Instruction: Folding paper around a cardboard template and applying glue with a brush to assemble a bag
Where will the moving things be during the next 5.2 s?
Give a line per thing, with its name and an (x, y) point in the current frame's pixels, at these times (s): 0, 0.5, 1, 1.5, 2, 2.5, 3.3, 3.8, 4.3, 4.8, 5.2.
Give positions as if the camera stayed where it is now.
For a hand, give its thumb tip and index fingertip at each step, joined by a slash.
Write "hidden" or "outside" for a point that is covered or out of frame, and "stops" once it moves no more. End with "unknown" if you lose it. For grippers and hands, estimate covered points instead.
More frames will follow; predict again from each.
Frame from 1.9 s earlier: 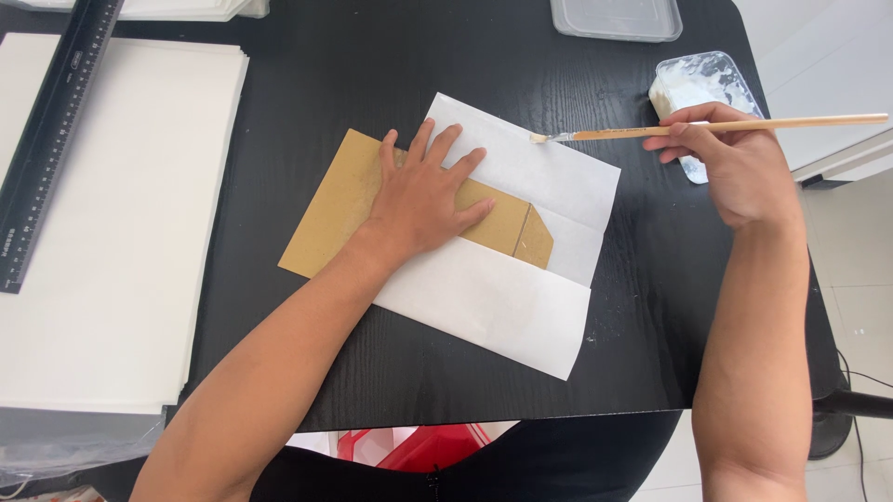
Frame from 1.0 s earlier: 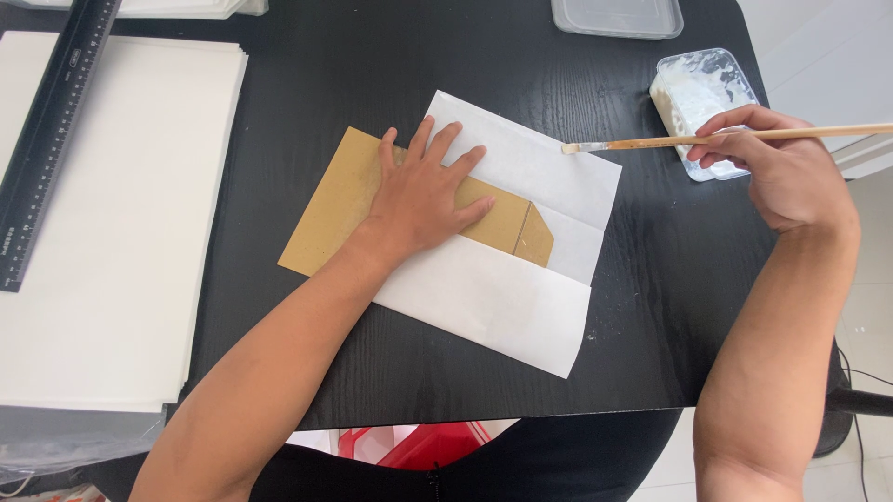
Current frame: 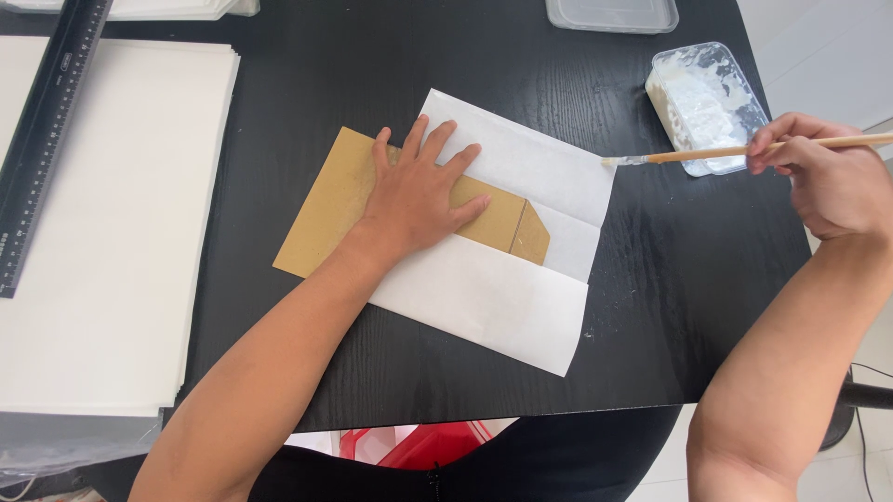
long wooden glue brush: (776, 146) (839, 83) (834, 86) (828, 87) (764, 100) (742, 100) (754, 102) (830, 95) (822, 93) (779, 100) (753, 101)
right hand: (768, 158)/(755, 152) (853, 78)/(833, 76) (815, 78)/(797, 79) (800, 79)/(783, 84) (778, 85)/(755, 98) (732, 94)/(712, 104) (740, 98)/(718, 116) (858, 86)/(837, 88) (832, 89)/(815, 91) (807, 84)/(785, 92) (746, 91)/(726, 106)

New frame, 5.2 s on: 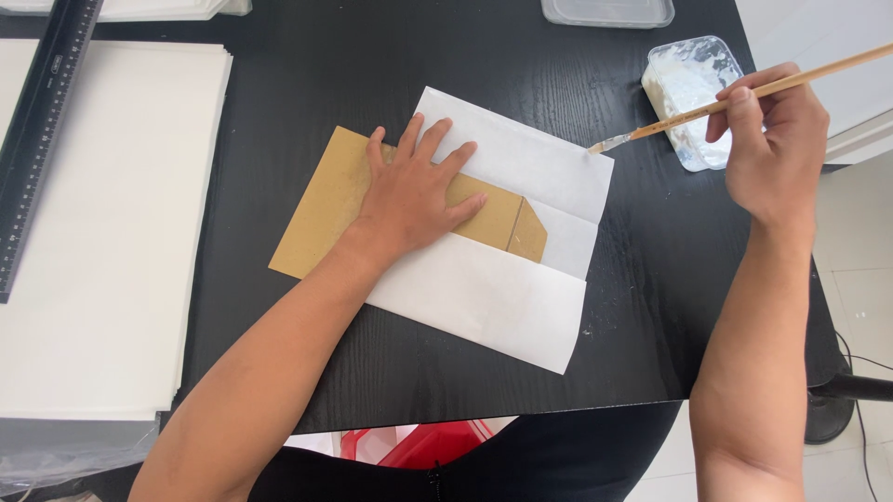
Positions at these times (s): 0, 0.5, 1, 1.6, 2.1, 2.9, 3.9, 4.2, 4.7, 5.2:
long wooden glue brush: (751, 95) (756, 94) (763, 108) (807, 85) (824, 89) (705, 98) (716, 100) (725, 102) (753, 103) (824, 97)
right hand: (743, 85)/(723, 100) (737, 93)/(723, 105) (743, 117)/(722, 122) (831, 79)/(816, 79) (843, 80)/(828, 85) (656, 89)/(654, 104) (683, 97)/(675, 109) (697, 103)/(679, 118) (761, 96)/(748, 99) (827, 88)/(811, 95)

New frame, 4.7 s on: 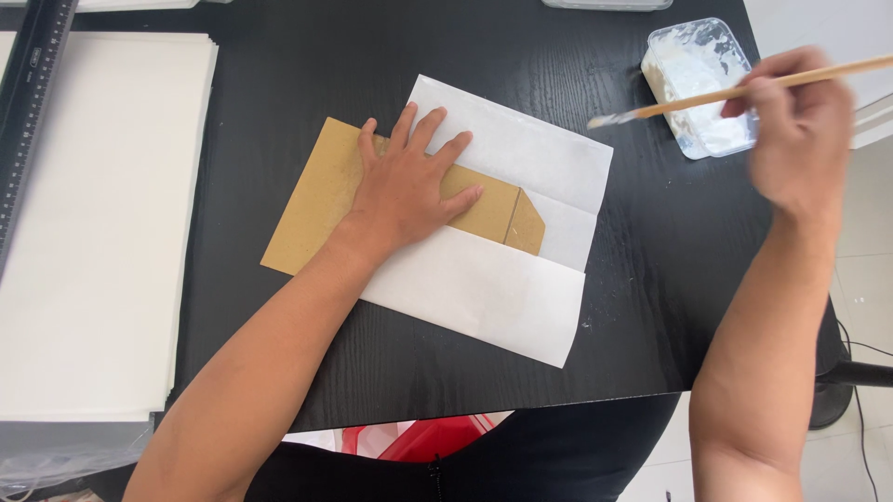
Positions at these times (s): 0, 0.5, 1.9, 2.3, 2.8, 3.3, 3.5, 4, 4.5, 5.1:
long wooden glue brush: (756, 88) (830, 80) (751, 85) (711, 84) (609, 94) (581, 95) (586, 96) (621, 100) (654, 98) (673, 105)
right hand: (765, 80)/(752, 83) (833, 71)/(816, 79) (735, 77)/(716, 94) (698, 67)/(688, 78) (568, 82)/(565, 88) (548, 85)/(540, 90) (552, 86)/(545, 92) (583, 89)/(574, 97) (611, 91)/(599, 98) (630, 105)/(615, 105)

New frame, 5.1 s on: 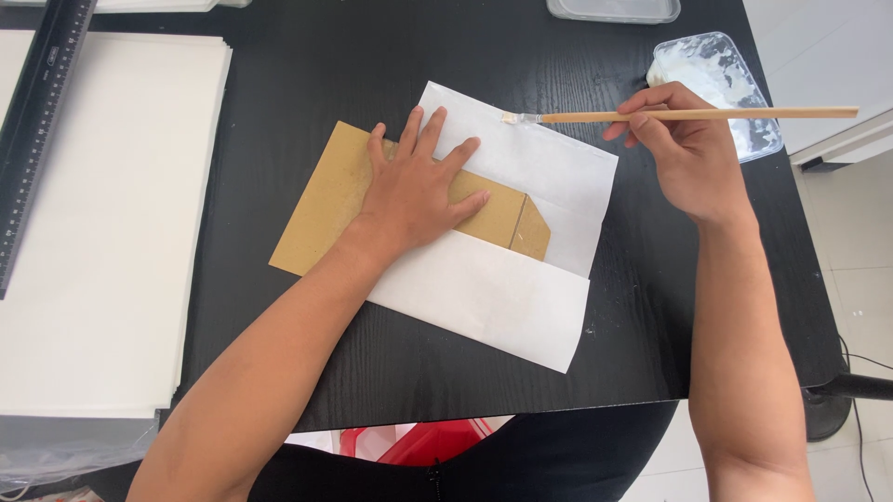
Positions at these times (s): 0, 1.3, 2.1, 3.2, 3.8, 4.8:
long wooden glue brush: (679, 114) (731, 131) (841, 90) (588, 98) (601, 98) (679, 94)
right hand: (637, 113)/(622, 113) (703, 139)/(681, 146) (833, 84)/(827, 94) (553, 88)/(545, 89) (562, 94)/(553, 95) (635, 102)/(619, 104)

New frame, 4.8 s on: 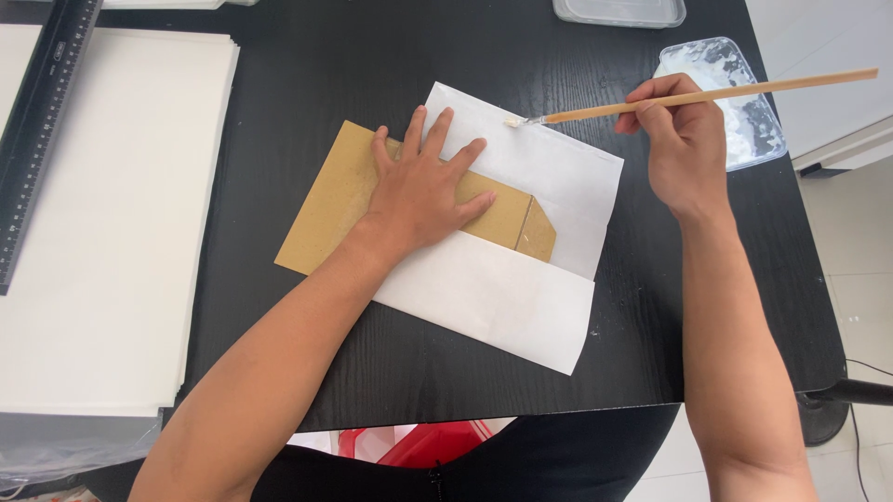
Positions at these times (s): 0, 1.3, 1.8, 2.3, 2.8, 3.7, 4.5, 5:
long wooden glue brush: (689, 98) (791, 106) (833, 103) (786, 105) (763, 110) (733, 96) (720, 101) (725, 110)
right hand: (644, 104)/(628, 106) (830, 103)/(810, 103) (847, 91)/(840, 99) (832, 90)/(813, 99) (770, 104)/(738, 133) (717, 87)/(702, 99) (684, 100)/(670, 112) (692, 115)/(673, 118)

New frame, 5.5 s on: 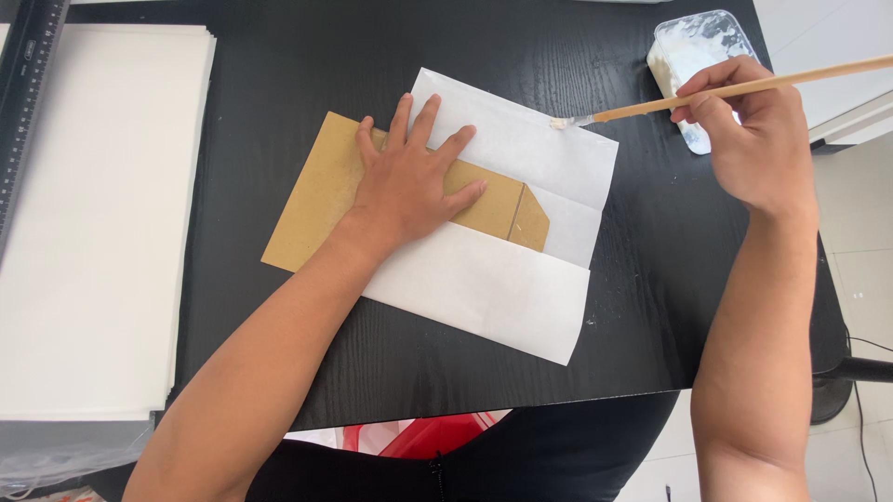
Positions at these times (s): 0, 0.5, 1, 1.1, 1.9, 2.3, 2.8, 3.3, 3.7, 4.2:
long wooden glue brush: (731, 91) (741, 103) (750, 116) (752, 116) (764, 130) (773, 131) (784, 127) (779, 79) (644, 96) (640, 18)
right hand: (701, 99)/(681, 102) (710, 111)/(693, 111) (728, 119)/(704, 127) (729, 121)/(705, 129) (748, 138)/(726, 149) (760, 141)/(736, 149) (782, 135)/(756, 139) (784, 86)/(768, 81) (613, 85)/(621, 81) (572, 15)/(575, 18)

